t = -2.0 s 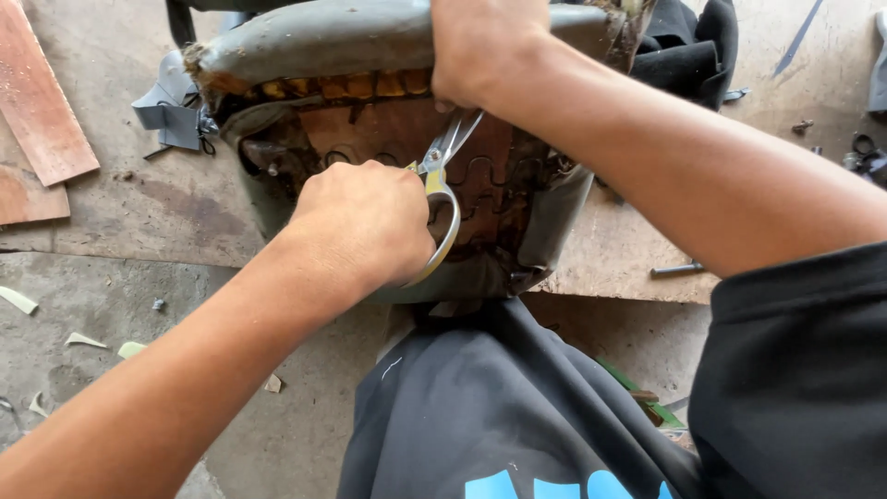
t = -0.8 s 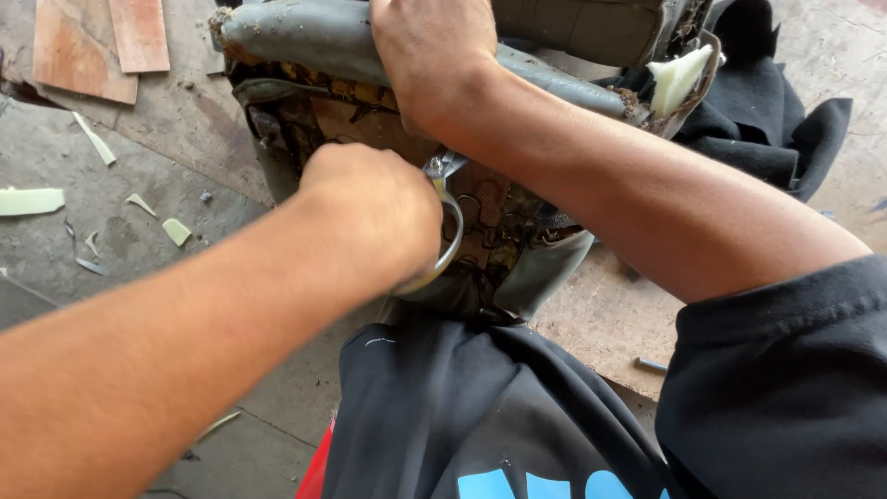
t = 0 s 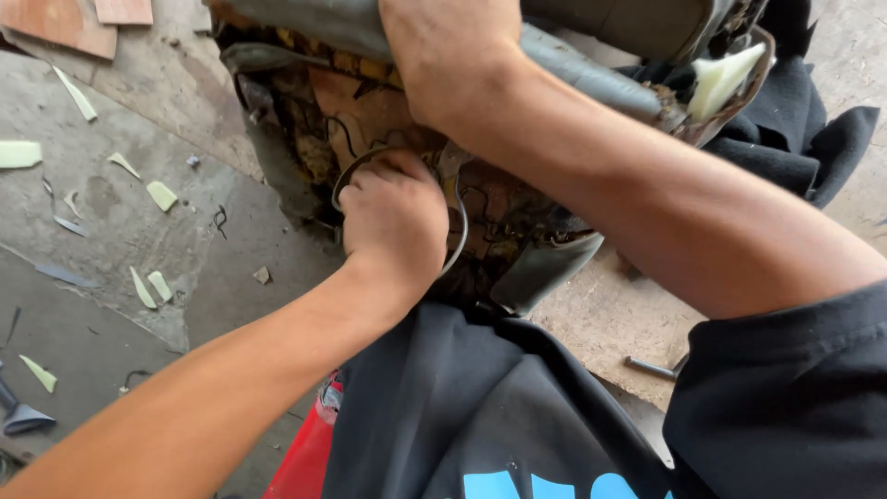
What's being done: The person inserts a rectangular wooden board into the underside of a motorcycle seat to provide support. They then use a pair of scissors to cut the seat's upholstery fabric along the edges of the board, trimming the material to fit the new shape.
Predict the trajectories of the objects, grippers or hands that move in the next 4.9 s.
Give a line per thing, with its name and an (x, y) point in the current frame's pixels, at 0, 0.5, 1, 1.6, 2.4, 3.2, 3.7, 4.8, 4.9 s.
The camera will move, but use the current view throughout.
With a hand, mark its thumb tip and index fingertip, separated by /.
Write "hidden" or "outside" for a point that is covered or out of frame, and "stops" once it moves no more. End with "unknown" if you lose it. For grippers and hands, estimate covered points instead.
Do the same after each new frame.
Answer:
yellow-handled scissors: (449, 169) (459, 168) (425, 198) (342, 151) (300, 181) (324, 151) (290, 135) (309, 185) (315, 178)
worn gray seat with springs: (437, 118) (432, 121) (432, 124) (432, 128) (415, 128) stops
left hand: (416, 196)/(381, 157) (424, 176)/(390, 159) (390, 219)/(370, 200) (300, 200)/(316, 196) (279, 214)/(260, 216) (305, 193)/(278, 182) (254, 205)/(267, 204) (296, 231)/(280, 208) (304, 218)/(287, 200)
right hand: (444, 89)/(415, 45) (453, 94)/(439, 42) unknown

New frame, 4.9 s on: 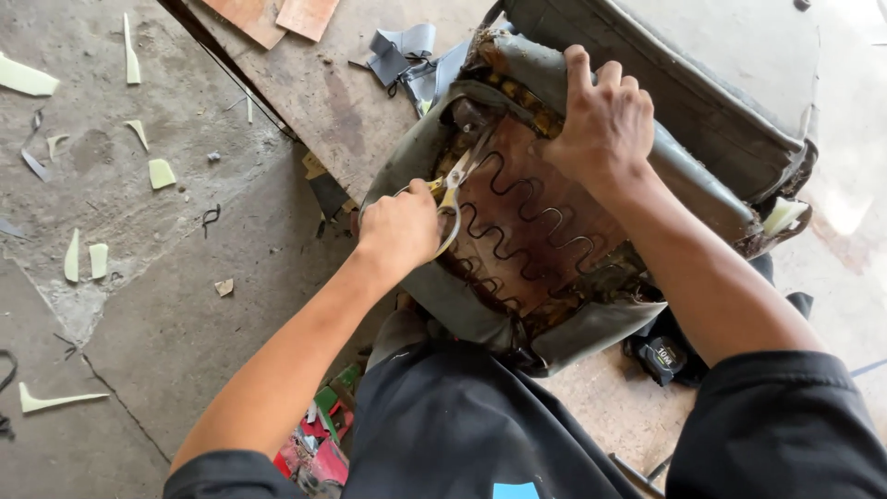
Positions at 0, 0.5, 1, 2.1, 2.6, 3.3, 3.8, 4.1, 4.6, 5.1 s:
yellow-handled scissors: (448, 191) (469, 193) (435, 270) (519, 210) (633, 191) (654, 186) (644, 168) (636, 203) (578, 228) (605, 207)
worn gray seat with springs: (561, 180) (568, 190) (577, 180) (558, 165) (575, 180) (583, 176) (588, 179) (585, 181) (564, 177) (567, 182)
left hand: (424, 218)/(412, 201) (446, 221)/(435, 193) (439, 303)/(420, 280) (486, 222)/(491, 194) (601, 182)/(568, 168) (610, 186)/(586, 173) (588, 161)/(579, 156) (616, 191)/(588, 181) (530, 214)/(531, 197) (563, 190)/(550, 183)
right hand: (552, 146)/(577, 62) (558, 143)/(574, 63) (642, 232)/(715, 135) (655, 258)/(721, 199) (615, 251)/(687, 292) (625, 240)/(690, 290) (624, 246)/(694, 291) (627, 245)/(696, 293) (616, 241)/(688, 290) (615, 246)/(708, 288)

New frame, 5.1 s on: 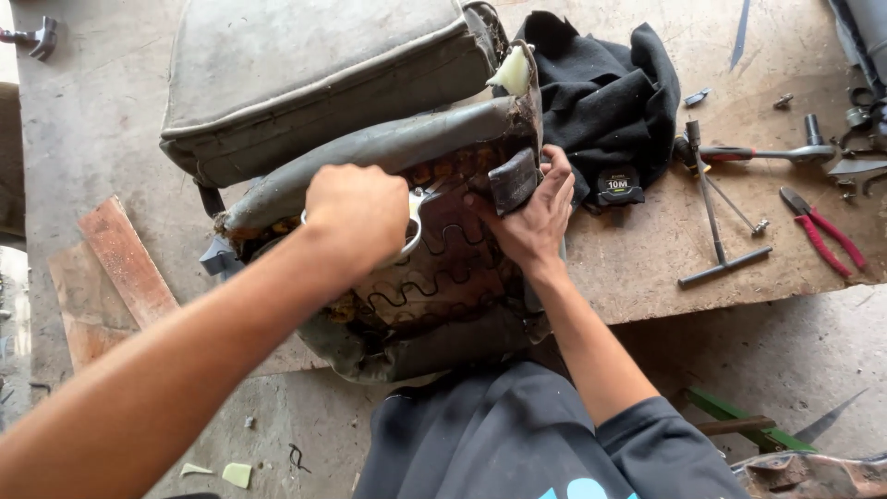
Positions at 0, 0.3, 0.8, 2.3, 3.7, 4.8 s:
yellow-handled scissors: (413, 208) (436, 203) (478, 238) (250, 306) stops
worn gray seat with springs: (388, 208) (386, 196) (386, 193) (431, 199) (401, 208) (383, 202)
left hand: (387, 222)/(377, 227) (415, 234)/(408, 239) (483, 265)/(460, 262) (295, 339)/(286, 333) (394, 304)/(402, 304) (407, 358)/(422, 338)
right hand: (466, 200)/(547, 147) (467, 192)/(549, 134) (480, 191)/(548, 135) (484, 302)/(503, 291) (356, 197)/(353, 138) (362, 175)/(358, 122)

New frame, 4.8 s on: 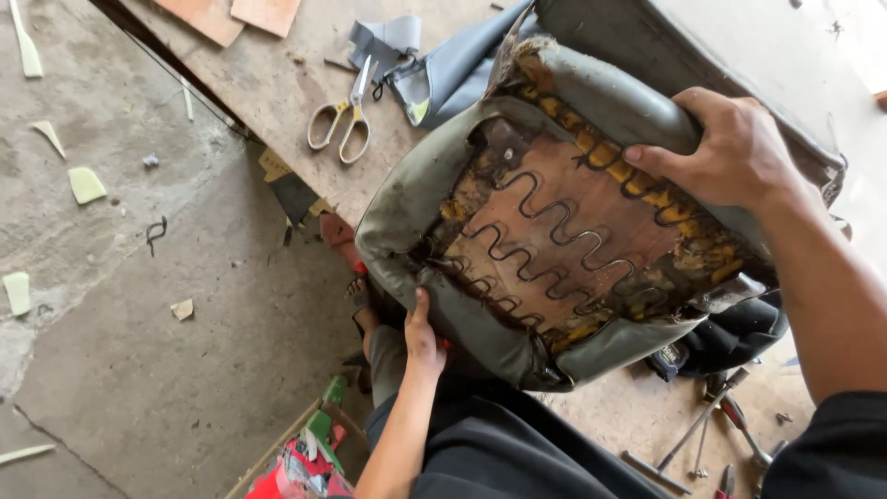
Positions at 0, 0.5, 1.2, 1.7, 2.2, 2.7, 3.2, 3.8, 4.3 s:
worn gray seat with springs: (575, 180) (634, 141) (613, 138) (587, 169) (570, 159) (562, 190) (545, 195) (551, 199) (530, 199)
left hand: (416, 291)/(428, 286) (394, 283)/(433, 266) (416, 256)/(429, 259) (408, 265)/(426, 268) (404, 260)/(428, 253) (407, 299)/(429, 295) (395, 313)/(392, 325) (428, 259)/(428, 240) (421, 244)/(407, 258)
right hand: (629, 156)/(660, 118) (700, 90)/(737, 64) (665, 87)/(689, 56) (651, 132)/(706, 59) (614, 359)/(607, 346) (556, 377)/(554, 358) (527, 352)/(552, 347) (513, 316)/(543, 323) (522, 321)/(540, 323)

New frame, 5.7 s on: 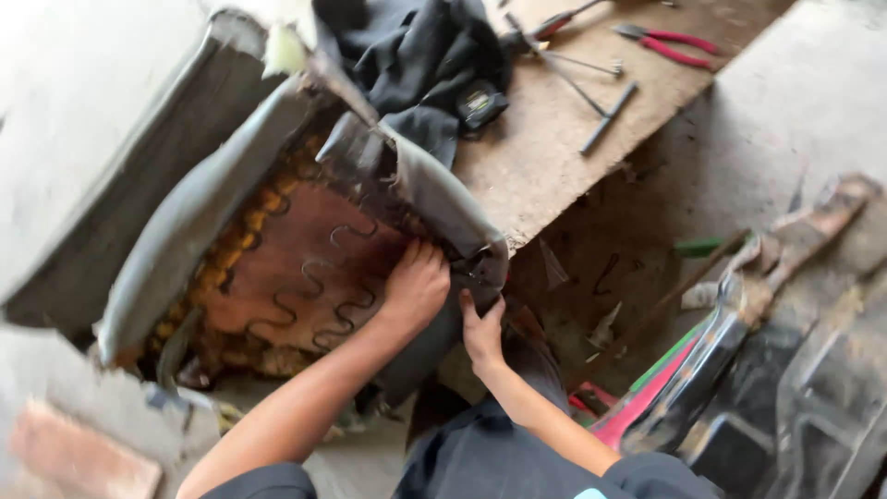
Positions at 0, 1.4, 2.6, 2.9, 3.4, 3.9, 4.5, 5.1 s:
worn gray seat with springs: (263, 236) (296, 214) (265, 232) (290, 224) (233, 261) (231, 267) (265, 247) (295, 233)
left hand: (446, 272)/(446, 258) (456, 258)/(457, 244) (443, 287)/(447, 269) (360, 443)/(362, 428) (191, 451)/(174, 424) (184, 393)/(130, 395) (252, 363)/(175, 396) (366, 382)/(327, 372)
right hand: (465, 282)/(498, 283) (474, 267)/(499, 285) (418, 319)/(466, 313) (405, 355)/(427, 338) (409, 335)/(453, 311) (276, 268)/(273, 223) (310, 273)/(305, 232) (395, 278)/(414, 240)

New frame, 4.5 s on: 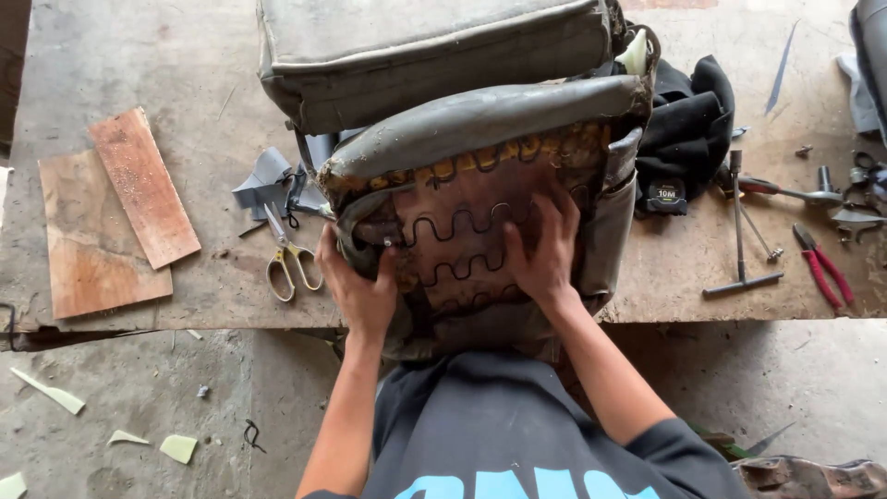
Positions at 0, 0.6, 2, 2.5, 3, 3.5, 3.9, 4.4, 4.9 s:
left hand: (394, 249)/(332, 227) (447, 330)/(415, 297) (441, 270)/(426, 278) (452, 285)/(419, 278) (456, 309)/(419, 289) (391, 199)/(374, 120) (377, 163)/(367, 118) (380, 169)/(372, 124) (375, 139)/(368, 115)
right hand: (508, 226)/(534, 196) (522, 273)/(551, 256) (552, 240)/(558, 240) (544, 243)/(553, 240) (546, 266)/(579, 221) (496, 164)/(477, 81) (502, 128)/(500, 84) (491, 143)/(493, 81) (511, 164)/(478, 87)

